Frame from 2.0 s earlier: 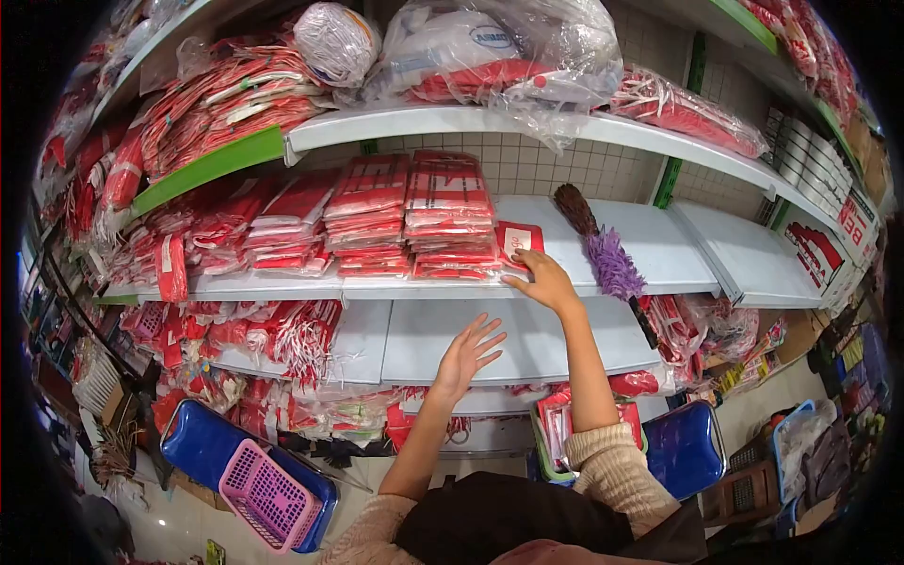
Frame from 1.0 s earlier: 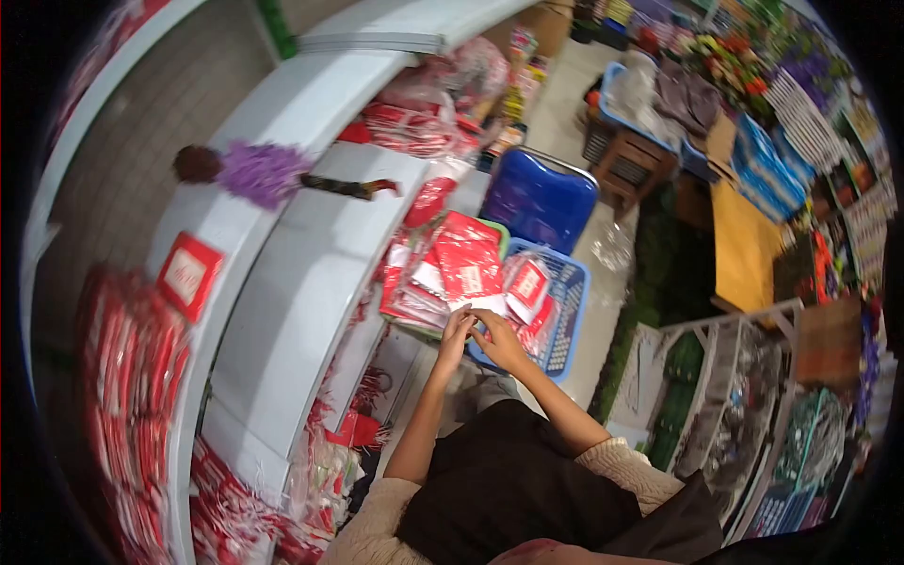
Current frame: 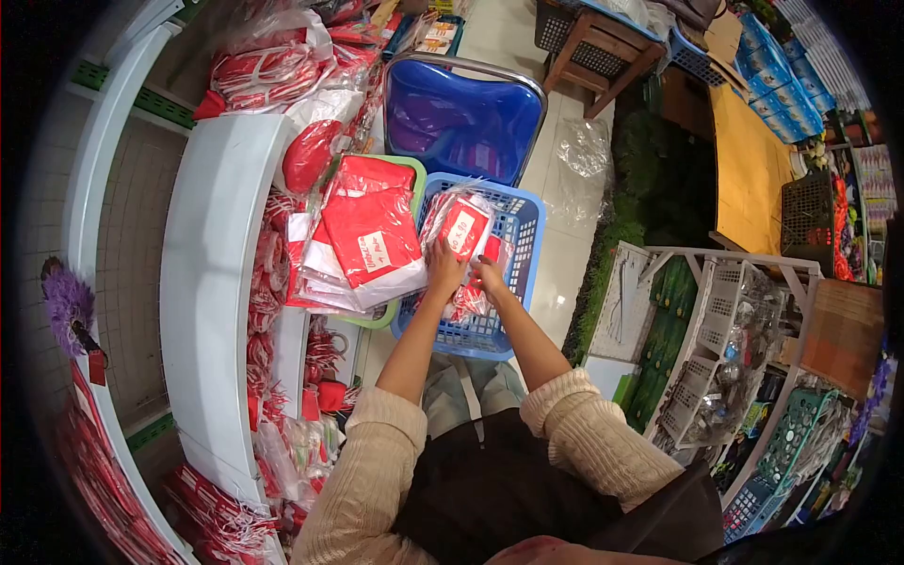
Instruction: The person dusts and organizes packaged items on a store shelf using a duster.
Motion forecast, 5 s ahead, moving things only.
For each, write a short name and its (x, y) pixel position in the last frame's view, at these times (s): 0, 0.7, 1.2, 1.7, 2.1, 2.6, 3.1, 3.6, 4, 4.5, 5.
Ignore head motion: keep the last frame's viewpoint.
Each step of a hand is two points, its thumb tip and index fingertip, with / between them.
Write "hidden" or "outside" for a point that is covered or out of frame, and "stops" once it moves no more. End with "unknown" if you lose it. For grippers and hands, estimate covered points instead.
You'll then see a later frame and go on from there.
purple and brown feather duster: (68, 308) (68, 308) (68, 308) (68, 308) (65, 307) (199, 293) (225, 315) (224, 337) (229, 306) stops
red flag packet labeled 60x90: (462, 230) (465, 254) (317, 332) (147, 463) (146, 489) (165, 482) (180, 501) (188, 487) (188, 479) (197, 496) (190, 494)
left hand: (461, 257)/(442, 235) (450, 279)/(456, 275) (306, 402)/(277, 337) (160, 506)/(143, 475) (153, 535)/(133, 512) (164, 522)/(145, 505) (172, 543)/(148, 509) (181, 533)/(165, 506) (186, 531)/(169, 499) (181, 539)/(164, 503) (192, 541)/(168, 511)
right hand: (469, 259)/(476, 254) (492, 265)/(491, 266) (345, 375)/(334, 352) (161, 508)/(162, 492) (86, 364)/(59, 342) (264, 351)/(255, 324) (304, 354)/(292, 330) (283, 389)/(281, 366) (298, 363)/(300, 337) (294, 372)/(311, 344) (309, 376)/(311, 355)

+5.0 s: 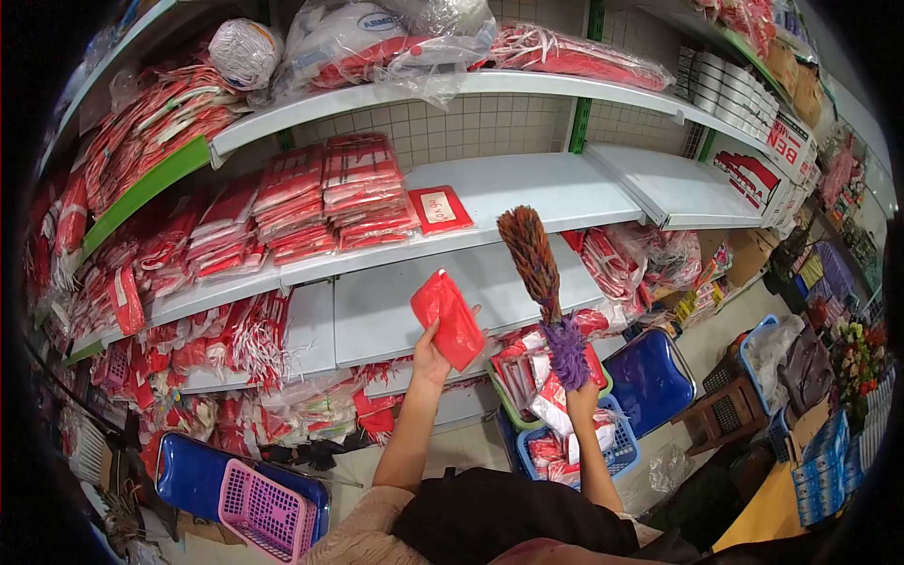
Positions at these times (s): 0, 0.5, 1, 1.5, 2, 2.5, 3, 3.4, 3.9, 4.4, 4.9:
purple and brown feather duster: (558, 331) (540, 343) (529, 344) (547, 226) (528, 205) stops
red flag packet labeled 60x90: (448, 319) (451, 321) (451, 325) (449, 306) (444, 300) (492, 198) (435, 207) stops
flag packet, white on one side and red on the other: hidden hidden hidden hidden hidden hidden hidden (591, 440) (591, 440) (594, 441) (592, 460)
left hand: (438, 319)/(453, 299) (437, 329)/(443, 307) (435, 324)/(444, 306) (426, 311)/(438, 292) (416, 300)/(432, 285) (443, 288)/(456, 272) (448, 302)/(459, 294) (535, 372)/(540, 376) (577, 442)/(577, 445) (581, 447)/(583, 433) (583, 457)/(579, 453)
right hand: (569, 382)/(572, 379) (571, 384)/(578, 372) (556, 380)/(563, 377) (567, 296)/(582, 273) (504, 263)/(529, 242) (494, 225)/(491, 210) (446, 274)/(447, 253) (536, 383)/(545, 368) (573, 475)/(574, 474) (585, 461)/(584, 462) (597, 466)/(594, 467)

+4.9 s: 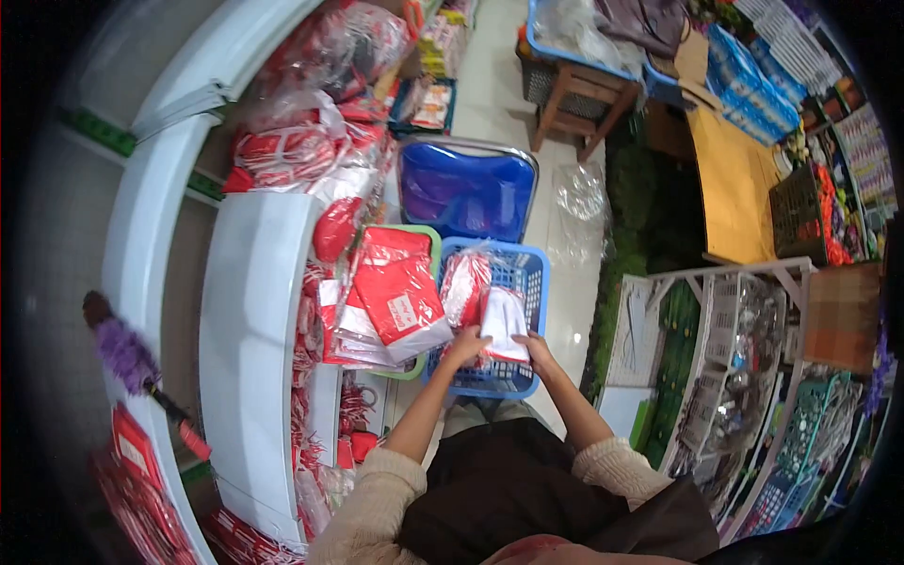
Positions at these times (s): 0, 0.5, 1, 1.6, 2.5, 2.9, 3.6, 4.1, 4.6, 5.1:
purple and brown feather duster: (127, 353) (127, 353) (118, 361) (197, 507) outside outside outside hidden hidden hidden
flag packet, white on one side and red on the other: (504, 323) (372, 304) (218, 496) outside outside outside outside outside outside outside
left hand: (491, 339)/(485, 333) (405, 402)/(385, 351) (281, 560)/(248, 534) outside outside outside outside outside outside outside
right hand: (513, 337)/(513, 331) (419, 369)/(402, 331) (158, 439)/(152, 386) (283, 527)/(258, 519) outside/(288, 563) outside outside unknown

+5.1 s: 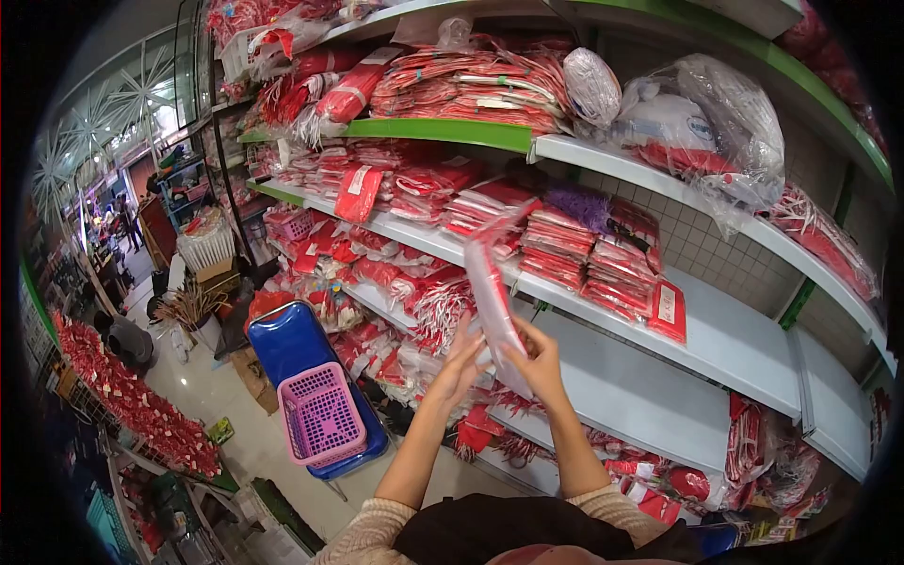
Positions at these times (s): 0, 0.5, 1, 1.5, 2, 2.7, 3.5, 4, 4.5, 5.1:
purple and brown feather duster: (579, 205) (579, 205) (584, 211) (482, 324) (486, 372) (573, 262) (594, 209) stops
flag packet, white on one side and red on the other: (494, 308) (452, 337) (456, 344) (451, 340) (448, 320) (471, 334) (509, 332) (638, 358) (691, 308) (684, 302)
left hand: (474, 337)/(480, 320) (432, 327)/(471, 317) (414, 329)/(455, 316) (402, 313)/(443, 297) (406, 316)/(449, 300) (426, 316)/(472, 302) (475, 307)/(517, 303) (618, 354)/(627, 351) (673, 343)/(666, 311) (670, 340)/(662, 309)
right hand: (503, 349)/(507, 320) (540, 281)/(544, 263) (619, 246)/(624, 231) (547, 381)/(554, 378) (562, 399)/(569, 393) (630, 336)/(639, 336) (553, 332)/(573, 311) (647, 400)/(655, 391) (708, 323)/(712, 319) (688, 322)/(699, 318)

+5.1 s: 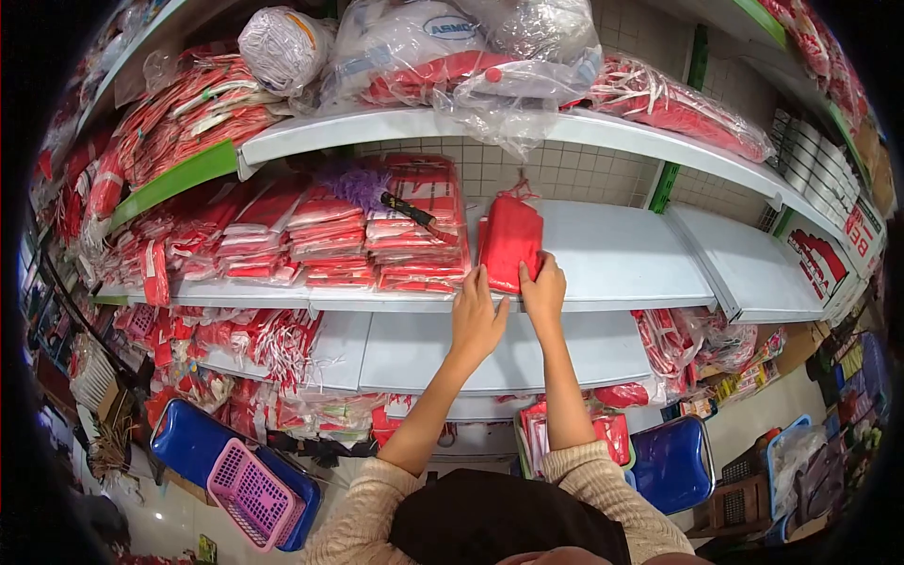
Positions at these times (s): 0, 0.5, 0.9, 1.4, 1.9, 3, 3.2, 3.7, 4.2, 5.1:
red and white striped flag packet: hidden hidden hidden hidden hidden (599, 512) (596, 513) (589, 546) (629, 507) (398, 375)
left hand: (506, 300)/(481, 267) (506, 309)/(482, 270) (505, 315)/(481, 272) (510, 379)/(512, 352) (568, 474)/(577, 462) (579, 525)/(576, 511) (585, 525)/(581, 523) (585, 532)/(588, 535) (612, 519)/(615, 499) (363, 387)/(388, 365)
right hand: (526, 264)/(540, 253) (507, 246)/(519, 232) (475, 239)/(489, 228) (527, 382)/(532, 369) (569, 492)/(577, 482) (589, 521)/(587, 515) (587, 523)/(584, 519) outside/(602, 551) (628, 554)/(648, 522) (460, 357)/(456, 345)

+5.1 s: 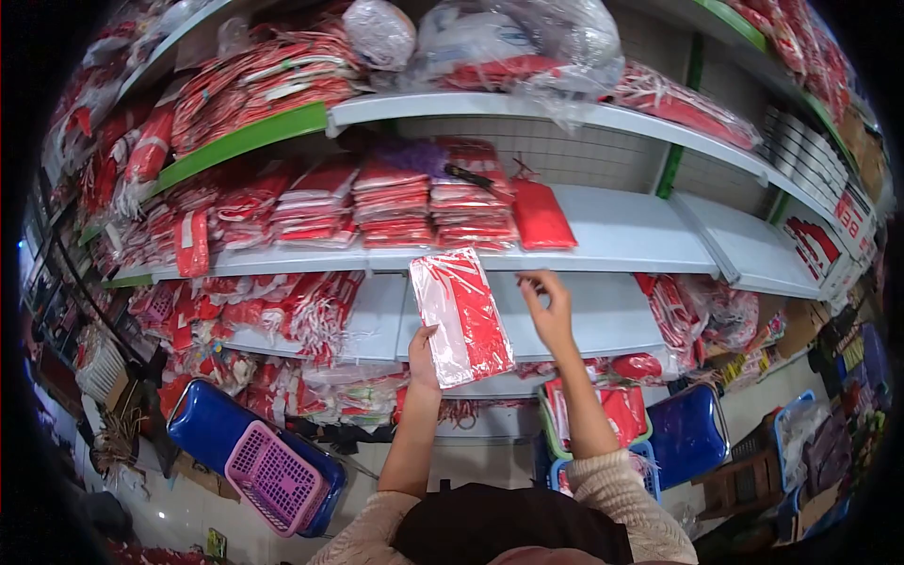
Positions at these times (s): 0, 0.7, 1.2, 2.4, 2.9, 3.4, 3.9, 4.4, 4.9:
purple and brown feather duster: (417, 157) (423, 165) (450, 250) (510, 390) (520, 369) (609, 238) (594, 223) stops
red and white striped flag packet: (460, 316) (417, 312) (426, 323) (457, 319) (483, 321) (495, 331) (491, 320) (484, 314) (462, 332)
left hand: (429, 328)/(449, 310) (389, 318)/(410, 302) (399, 330)/(417, 316) (423, 335)/(442, 326) (457, 337)/(473, 334) (470, 333)/(489, 327) (467, 321)/(490, 315) (465, 325)/(486, 310) (425, 317)/(475, 301)
right hand: (524, 287)/(521, 277) (482, 215)/(480, 196) (482, 316)/(488, 303) (579, 396)/(580, 387) (577, 397)/(585, 386) (628, 294)/(634, 280) (526, 320)/(532, 303) (479, 338)/(478, 323) (622, 265)/(629, 255)

